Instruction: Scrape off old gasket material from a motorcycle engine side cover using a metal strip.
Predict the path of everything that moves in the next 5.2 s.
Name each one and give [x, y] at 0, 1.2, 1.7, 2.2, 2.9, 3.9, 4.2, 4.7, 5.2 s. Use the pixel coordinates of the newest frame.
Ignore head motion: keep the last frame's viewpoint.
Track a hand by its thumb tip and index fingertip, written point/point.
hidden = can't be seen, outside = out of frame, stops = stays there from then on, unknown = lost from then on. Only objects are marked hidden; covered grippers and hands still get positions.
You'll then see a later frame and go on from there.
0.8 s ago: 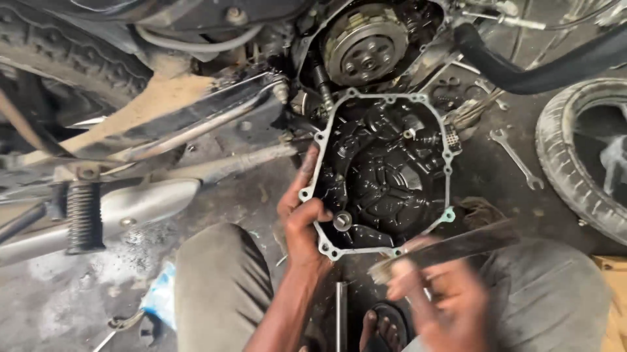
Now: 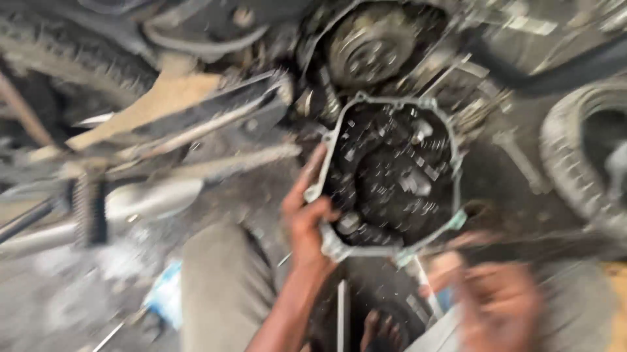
motorcycle engine side cover: [387, 179] [402, 168] [393, 166] [393, 165] [390, 166] [391, 166] [390, 170] stops
flat metal strip: [514, 250] [439, 245] [430, 250] [430, 251] [437, 270] [433, 273] [446, 276] [439, 272] [458, 268]
left hand: [326, 208]/[316, 142] [336, 166]/[339, 133] [341, 195]/[330, 137] [346, 187]/[334, 136] [332, 184]/[329, 140] stops
right hand: [444, 263]/[453, 247] [416, 255]/[415, 206] [409, 256]/[401, 208] [411, 267]/[392, 226] [400, 270]/[388, 240] [396, 263]/[392, 239] [406, 268]/[399, 242] [403, 264]/[397, 238] [423, 264]/[421, 236]

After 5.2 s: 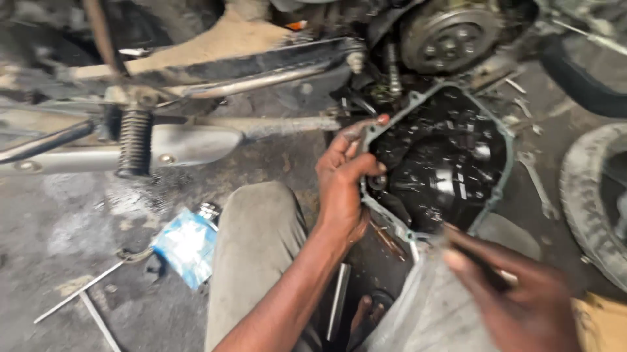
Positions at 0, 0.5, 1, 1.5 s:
flat metal strip: [482, 267] [460, 261] [471, 268] [461, 263]
right hand: [448, 257]/[448, 231] [424, 257]/[417, 227] [432, 262]/[426, 233] [426, 258]/[422, 232]

